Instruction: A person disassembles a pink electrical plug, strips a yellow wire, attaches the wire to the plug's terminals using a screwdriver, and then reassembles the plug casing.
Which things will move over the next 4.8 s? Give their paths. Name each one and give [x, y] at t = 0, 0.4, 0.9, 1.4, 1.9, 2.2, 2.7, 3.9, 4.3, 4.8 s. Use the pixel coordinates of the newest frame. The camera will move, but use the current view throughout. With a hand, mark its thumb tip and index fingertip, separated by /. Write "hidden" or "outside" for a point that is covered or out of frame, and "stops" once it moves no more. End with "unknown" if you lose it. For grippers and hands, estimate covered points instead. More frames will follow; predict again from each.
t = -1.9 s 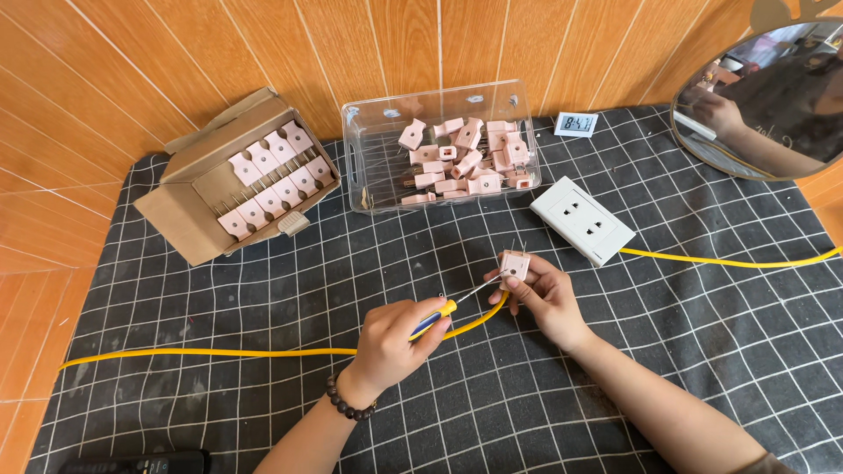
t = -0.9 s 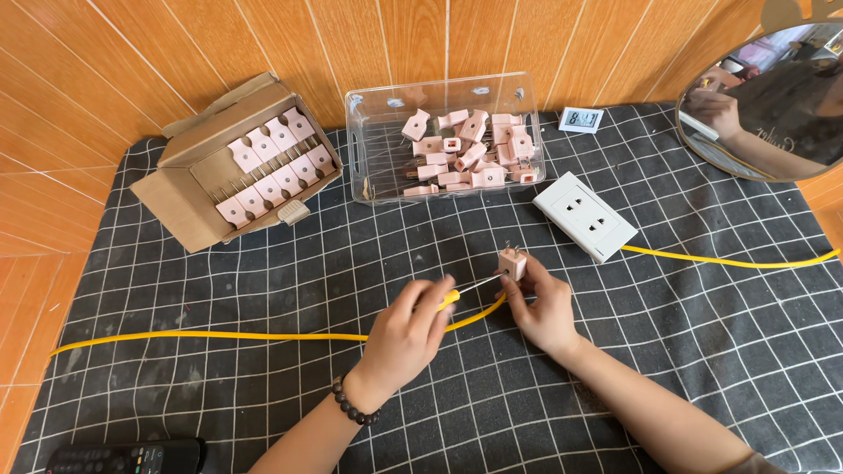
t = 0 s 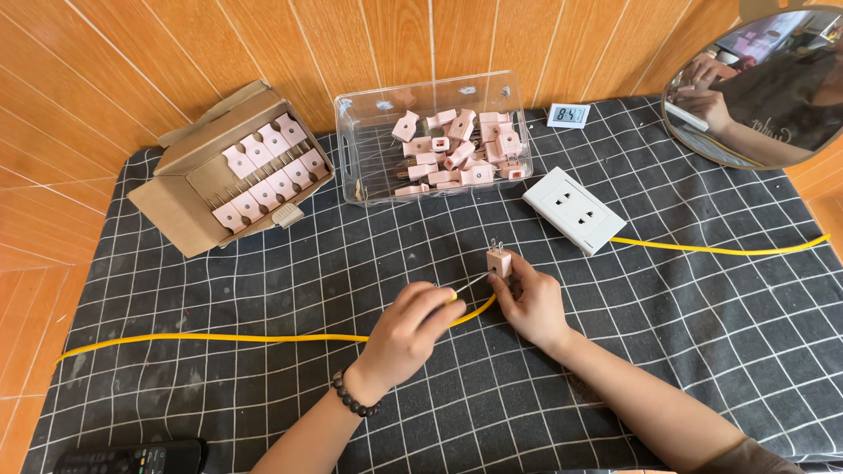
pink plug with yellow cord: [499, 262] [494, 266] [485, 272] [471, 282] [466, 296] [470, 294] [470, 292] [500, 256] [497, 259] [491, 265]
yellow and blue screwdriver: [448, 298] [413, 269] [379, 260] [379, 260] [379, 260] [379, 260] [379, 260] [437, 299] stops
left hand: [452, 311]/[467, 302] [412, 275]/[412, 249] [414, 277]/[419, 271] [442, 289]/[444, 285] [462, 298]/[456, 283] [456, 296]/[454, 274] [464, 303]/[453, 279] [441, 304]/[438, 293] [444, 307]/[441, 300] [441, 307]/[444, 304]
right hand: [495, 277]/[501, 253] [487, 281]/[487, 262] [480, 281]/[476, 278] [471, 298]/[465, 288] [463, 315]/[462, 280] [466, 310]/[463, 280] [463, 309]/[462, 294] [489, 266]/[493, 263] [485, 270]/[492, 265] [485, 279]/[495, 274]

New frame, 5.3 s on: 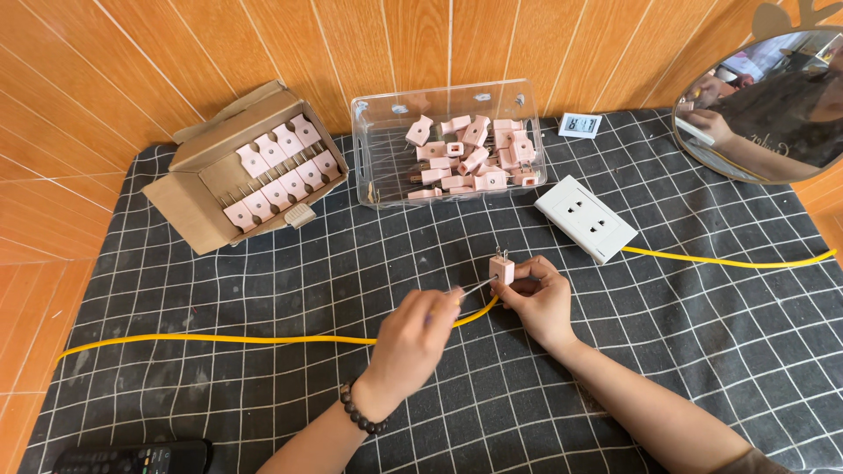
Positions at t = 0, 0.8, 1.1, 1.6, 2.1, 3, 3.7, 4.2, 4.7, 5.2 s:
pink plug with yellow cord: [502, 270] [499, 270] [500, 270] [500, 271] [500, 272] [498, 272] [500, 272] [523, 267] [513, 274] [522, 258]
yellow and blue screwdriver: [450, 299] [453, 302] [453, 303] [442, 296] [447, 299] [446, 296] [457, 304] [457, 301] [449, 306] [387, 260]
left hand: [451, 310]/[458, 292] [459, 314]/[457, 298] [470, 324]/[471, 314] [443, 297]/[432, 272] [450, 307]/[453, 288] [445, 303]/[447, 280] [450, 316]/[470, 307] [456, 313]/[462, 292] [454, 306]/[465, 309] [395, 269]/[393, 255]
right hand: [494, 282]/[503, 280] [493, 283]/[501, 281] [494, 282]/[502, 280] [494, 284]/[503, 282] [496, 284]/[507, 276] [495, 285]/[502, 281] [495, 283]/[503, 280] [518, 280]/[525, 276] [511, 288]/[525, 290] [511, 273]/[519, 264]

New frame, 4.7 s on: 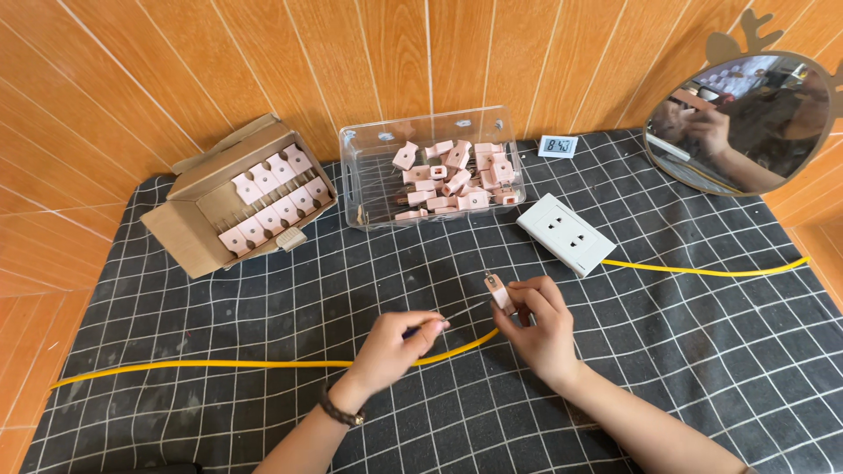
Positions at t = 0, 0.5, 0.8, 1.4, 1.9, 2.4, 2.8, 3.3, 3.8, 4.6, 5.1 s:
pink plug with yellow cord: [498, 291] [508, 276] [509, 280] [512, 311] [475, 346] [450, 331] [439, 316] [449, 316] [450, 307] stops
yellow and blue screwdriver: [435, 324] [376, 281] stops
white power strip with yellow cord: [566, 234] [566, 234] [566, 234] [566, 234] [566, 234] [534, 257] [473, 325] [477, 325] [472, 307] stops
left hand: [441, 324]/[453, 327] [386, 290]/[383, 276] [374, 291]/[371, 268] [485, 357]/[473, 312] [480, 369]/[478, 333] [453, 347]/[452, 315] [451, 326]/[444, 302] [464, 327]/[452, 316] [456, 336]/[444, 276] [453, 341]/[447, 287] [452, 341]/[442, 277]
right hand: [497, 304]/[510, 306] [498, 290]/[506, 282] [508, 281]/[494, 263] [512, 313]/[498, 319] [512, 276]/[531, 238] [519, 285]/[534, 234] [462, 359]/[460, 298] [463, 360]/[459, 300] [477, 342]/[478, 274] stops

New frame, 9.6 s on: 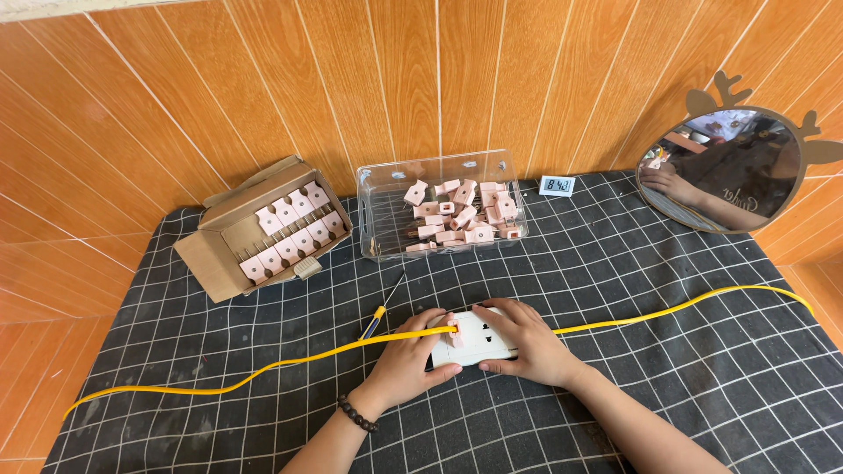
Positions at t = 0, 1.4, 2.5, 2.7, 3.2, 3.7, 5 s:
left hand: [457, 368]/[451, 320] [458, 368]/[440, 302] [458, 368]/[452, 318] stops

